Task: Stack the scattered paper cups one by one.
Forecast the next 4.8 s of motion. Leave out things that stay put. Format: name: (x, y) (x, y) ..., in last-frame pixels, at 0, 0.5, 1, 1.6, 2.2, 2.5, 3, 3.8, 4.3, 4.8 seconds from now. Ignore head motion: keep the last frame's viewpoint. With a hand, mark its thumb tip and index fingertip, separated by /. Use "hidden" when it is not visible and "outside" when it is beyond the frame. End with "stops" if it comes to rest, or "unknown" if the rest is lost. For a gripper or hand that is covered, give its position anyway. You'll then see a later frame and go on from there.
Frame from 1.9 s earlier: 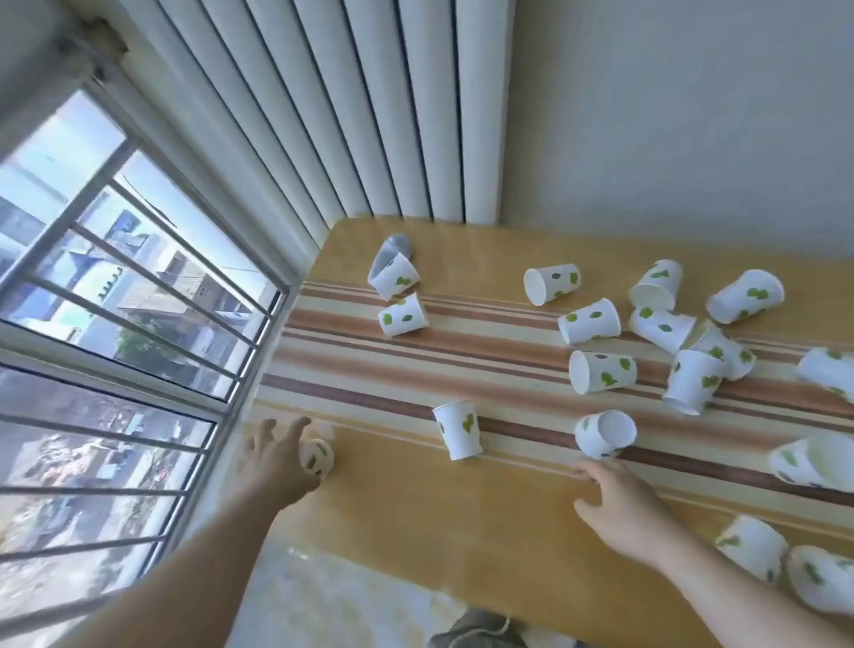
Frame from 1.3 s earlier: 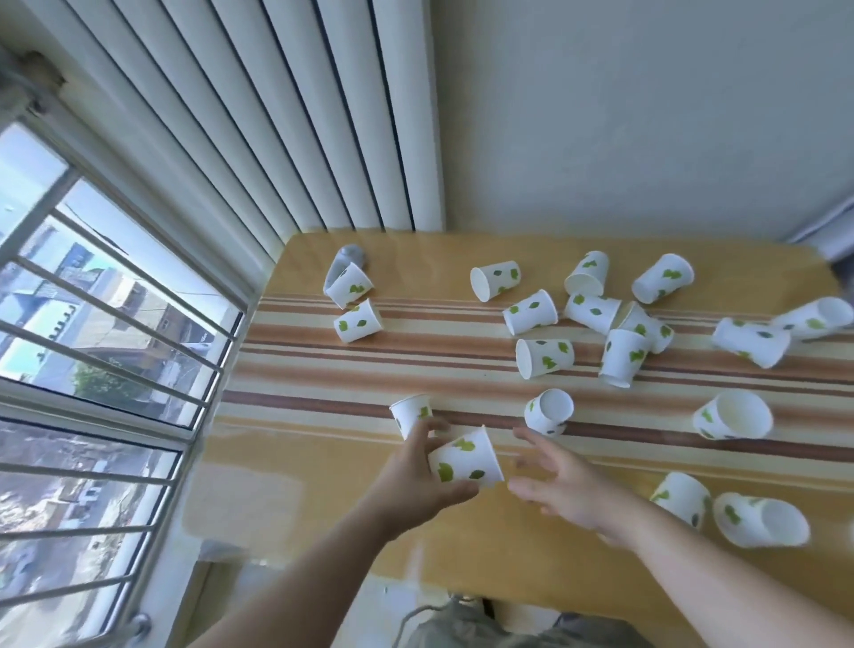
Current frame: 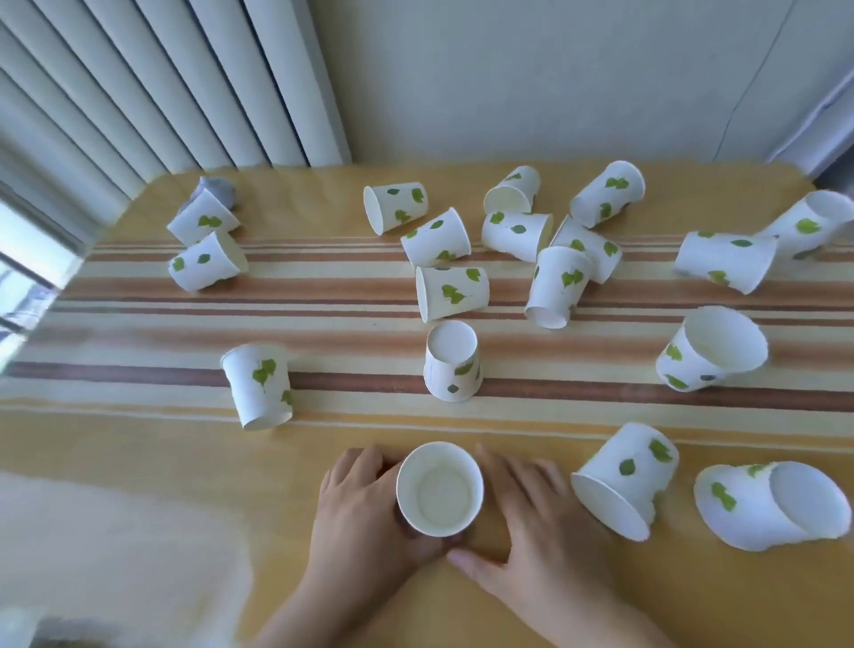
white paper cup with green leaves: (439, 490) (441, 484) (441, 507) (455, 463) (439, 457) (442, 456) (442, 460) (461, 410) (447, 402) (461, 392)
white paper cup with green leaves: (626, 478) (626, 478) (606, 495) (478, 385) (442, 402) (445, 397) hidden hidden hidden hidden
white paper cup with green leaves: (452, 361) (452, 361) (452, 361) (452, 354) (451, 348) (516, 374) (461, 386) (463, 364) (443, 360) hidden
white paper cup with green leaves: (259, 385) (259, 385) (259, 385) (259, 385) (259, 385) (259, 385) (259, 385) (259, 385) (327, 342) (435, 351)
left hand: (456, 540)/(431, 477) (460, 552)/(425, 501) (452, 582)/(405, 464) (495, 502)/(457, 449) (470, 483)/(422, 438) (477, 480)/(428, 433) (475, 485)/(440, 432) (350, 426)/(345, 418) (330, 354)/(286, 313) (451, 388)/(422, 301)
right hand: (446, 570)/(478, 453) (445, 575)/(480, 495) (665, 589)/(575, 529) (453, 458)/(490, 385) (483, 397)/(419, 343) (498, 416)/(505, 362) (432, 457)/(447, 383) (434, 432)/(457, 371) (427, 426)/(445, 365) (439, 412)/(459, 358)

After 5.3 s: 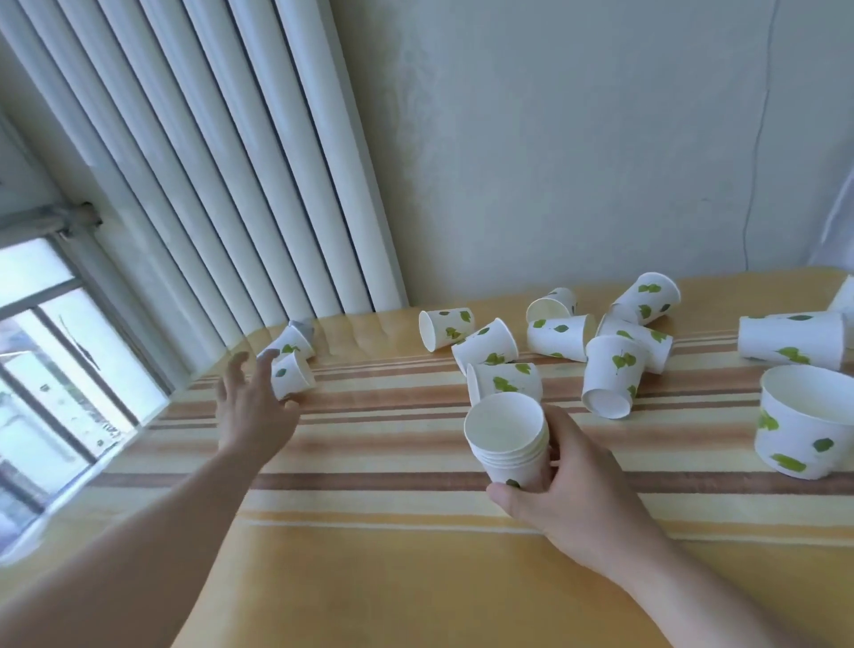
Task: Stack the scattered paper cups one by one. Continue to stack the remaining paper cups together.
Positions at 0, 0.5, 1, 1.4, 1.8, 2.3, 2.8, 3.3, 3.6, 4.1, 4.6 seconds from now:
white paper cup with green leaves: (515, 462) (517, 461) (523, 472) (448, 436) (435, 454) (443, 449) (460, 457) (438, 436) (418, 427) stops
white paper cup with green leaves: (290, 375) (361, 357) (499, 405) (446, 402) (437, 421) (441, 414) hidden hidden hidden hidden hidden
white paper cup with green leaves: (290, 345) (290, 345) (290, 345) (290, 345) (297, 345) (348, 337) (435, 398) (438, 398) (422, 394) (424, 395) (413, 397)
white paper cup with green leaves: (504, 382) (504, 382) (504, 382) (504, 382) (504, 382) (504, 382) (504, 382) (504, 382) (490, 392) (489, 400) (472, 405)
left hand: (292, 409)/(274, 357) (388, 361)/(359, 353) (537, 459)/(482, 346) (330, 394)/(327, 366) (316, 369)/(285, 325) (370, 337)/(368, 326) (471, 437)/(426, 368) (462, 461)/(446, 425) (441, 447)/(421, 415) (436, 451)/(418, 403) (433, 448)/(417, 410)
right hand: (490, 492)/(510, 427) (495, 491)/(512, 428) (494, 490)/(514, 431) (425, 475)/(445, 410) (411, 489)/(431, 414) (420, 478)/(444, 422) (433, 481)/(459, 429) (499, 466)/(470, 425) (515, 420)/(482, 344) (500, 396)/(508, 327) (466, 427)/(477, 397)

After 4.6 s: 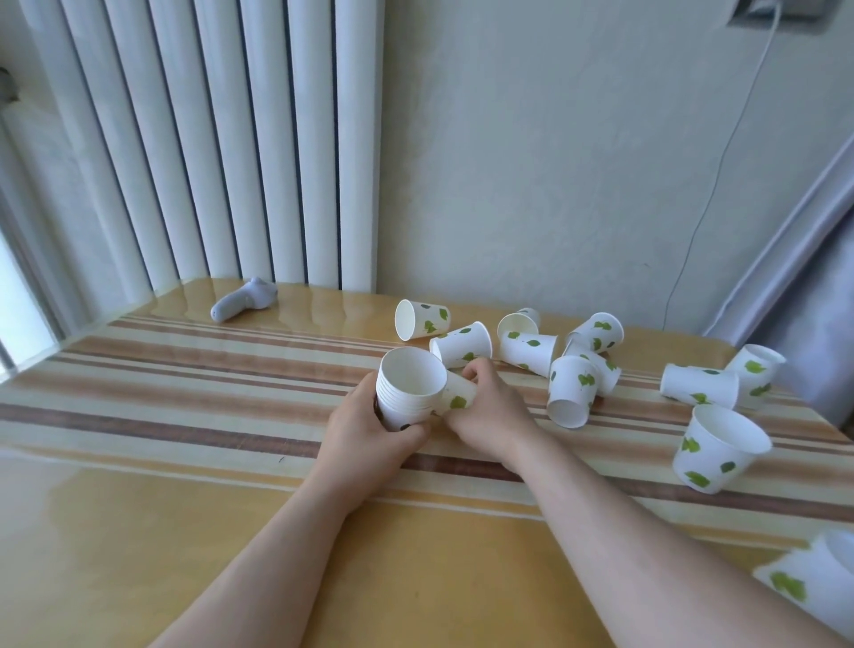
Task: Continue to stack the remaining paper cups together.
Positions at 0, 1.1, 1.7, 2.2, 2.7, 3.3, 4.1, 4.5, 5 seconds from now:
white paper cup with green leaves: (404, 405) (403, 403) (398, 390) (402, 394) (395, 384) (393, 386) (412, 399) (459, 427) (454, 419)
white paper cup with green leaves: (455, 394) (454, 364) (416, 362) hidden hidden hidden hidden hidden hidden
white paper cup with green leaves: (462, 346) hidden (454, 344) (456, 326) (417, 346) (411, 354) hidden hidden hidden
white paper cup with green leaves: (422, 319) (422, 319) (422, 319) (422, 319) (422, 319) (420, 327) (467, 360) (501, 396) (489, 386)
left hand: (423, 427)/(413, 389) (418, 431)/(411, 370) (411, 418)/(397, 368) (418, 420)/(405, 364) (414, 411)/(395, 368) (410, 412)/(397, 376) (428, 432)/(421, 373) (478, 468)/(464, 402) (477, 462)/(466, 404)
right hand: (448, 413)/(462, 387) (445, 390)/(459, 339) (468, 353)/(462, 354) (471, 315)/(488, 313) (463, 367)/(467, 308) (416, 346)/(420, 311) (453, 369)/(469, 329) (573, 393)/(594, 359) (573, 384)/(589, 358)

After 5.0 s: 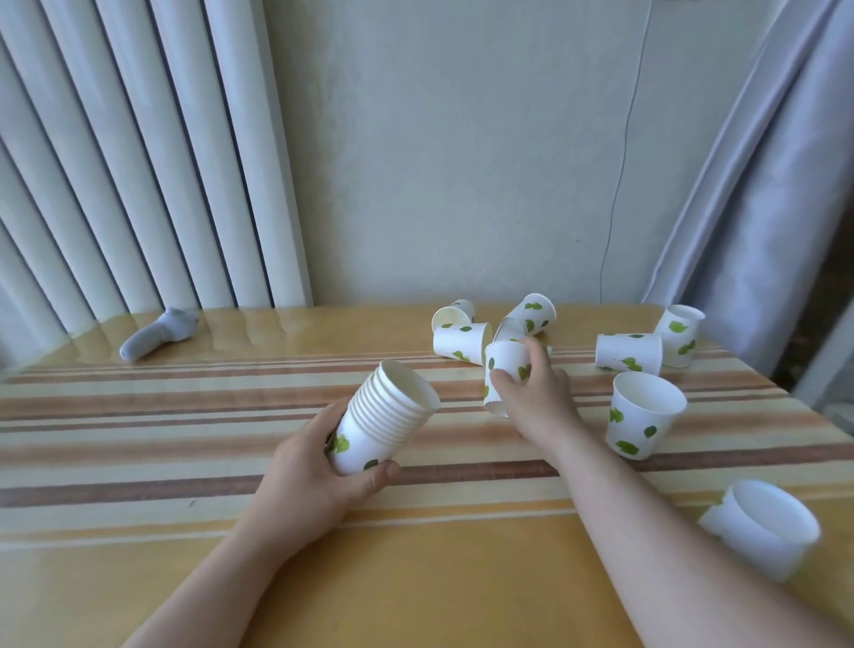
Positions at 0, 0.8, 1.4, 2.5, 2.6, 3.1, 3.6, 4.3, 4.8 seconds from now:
white paper cup with green leaves: (370, 429) (368, 436) (367, 431) (363, 430) (371, 435) (467, 400) (476, 399) (468, 402) (467, 397)
white paper cup with green leaves: (506, 374) (437, 374) (403, 386) hidden hidden hidden hidden hidden hidden
white paper cup with green leaves: (514, 349) (514, 349) (505, 357) (382, 381) (384, 391) (469, 360) (481, 353) (467, 358) hidden
white paper cup with green leaves: (462, 342) (462, 342) (462, 342) (462, 342) (462, 342) (462, 342) (444, 321) (414, 284) (473, 335)
left hand: (398, 471)/(382, 411) (404, 477)/(387, 413) (393, 474)/(376, 418) (389, 475)/(374, 413) (396, 489)/(371, 406) (389, 482)/(409, 464) (463, 353)/(475, 336) (445, 276)/(389, 242) (505, 345)/(479, 296)
right hand: (497, 372)/(512, 342) (415, 412)/(450, 349) (498, 371)/(520, 310) (363, 479)/(375, 400) (364, 476)/(376, 405) (463, 436)/(468, 383) (465, 425)/(472, 368) (460, 433)/(466, 380) (458, 431)/(465, 380)

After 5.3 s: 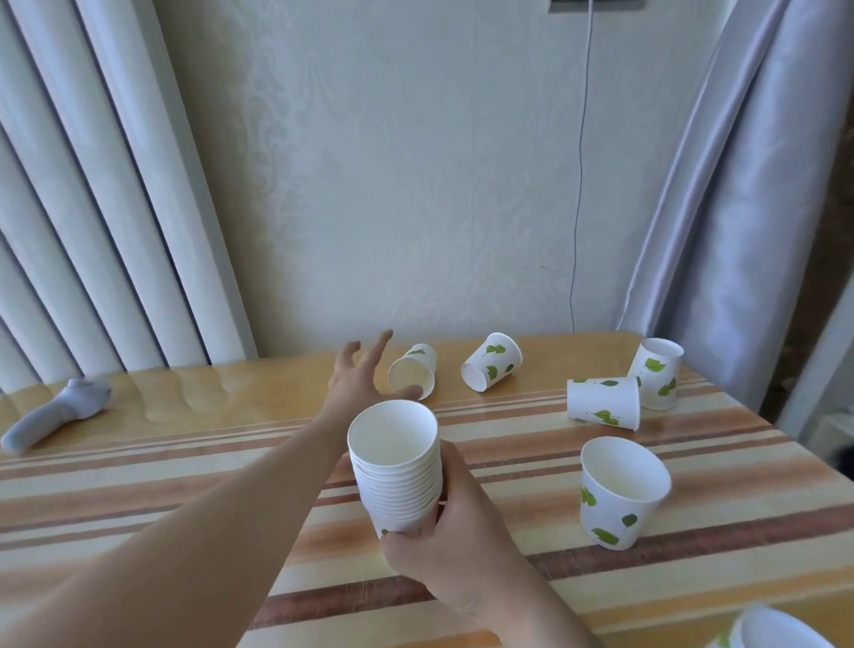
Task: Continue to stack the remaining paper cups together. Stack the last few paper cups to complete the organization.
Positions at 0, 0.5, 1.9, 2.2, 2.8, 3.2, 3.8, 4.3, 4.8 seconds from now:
white paper cup with green leaves: (399, 488) (401, 487) (395, 502) (350, 535) (335, 554) (350, 537) (430, 616) (412, 597) (421, 617)
white paper cup with green leaves: (414, 370) (401, 372) (366, 403) (325, 427) (302, 453) (373, 447) (508, 530) (455, 483) (483, 508)
white paper cup with green leaves: (774, 631) (774, 631) (774, 631) (774, 631) (774, 631) (774, 631) outside outside (656, 599)
left hand: (425, 395)/(392, 331) (408, 385)/(392, 347) (358, 529)/(322, 435) (361, 597)/(331, 483) (365, 579)/(340, 514) (363, 608)/(345, 524) outside/(426, 565) outside/(408, 558) outside/(410, 562)
right hand: (390, 537)/(401, 465) (392, 534)/(403, 463) (377, 545)/(394, 459) (332, 603)/(344, 497) (230, 569)/(310, 340) (326, 480)/(401, 371) outside/(738, 591) outside/(766, 641) outside/(661, 549)

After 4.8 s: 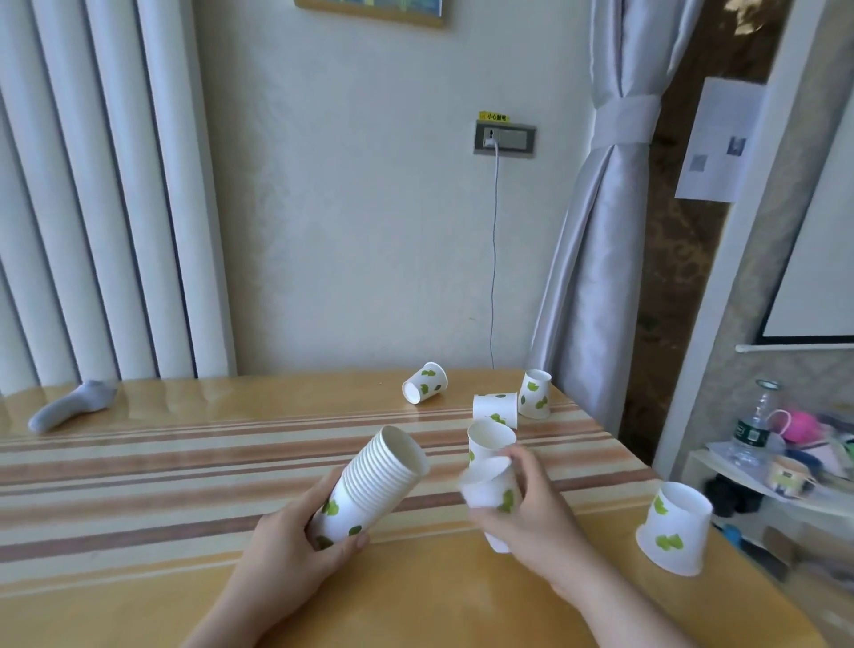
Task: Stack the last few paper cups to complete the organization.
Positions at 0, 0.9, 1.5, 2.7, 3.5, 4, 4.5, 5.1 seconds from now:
white paper cup with green leaves: (360, 497) (352, 504) (353, 491) (356, 486) (357, 487) (351, 477) (344, 468) (349, 478)
white paper cup with green leaves: (492, 497) (418, 449) (398, 441) hidden hidden hidden hidden hidden
white paper cup with green leaves: (490, 438) (490, 438) (487, 450) (406, 435) (406, 437) (396, 429) (387, 421) (398, 431)
white paper cup with green leaves: (495, 408) (495, 408) (495, 408) (495, 408) (487, 385) (457, 364) (466, 363) (460, 444)
left hand: (366, 544)/(356, 467) (362, 548)/(355, 473) (359, 539)/(349, 464) (357, 541)/(349, 488) (362, 540)/(354, 482) unknown
right hand: (471, 517)/(488, 458) (408, 484)/(432, 422) (466, 455)/(498, 420) (458, 423)/(458, 415) (496, 409)/(525, 395) (458, 352)/(466, 339) (467, 360)/(476, 349) (439, 447)/(475, 393)

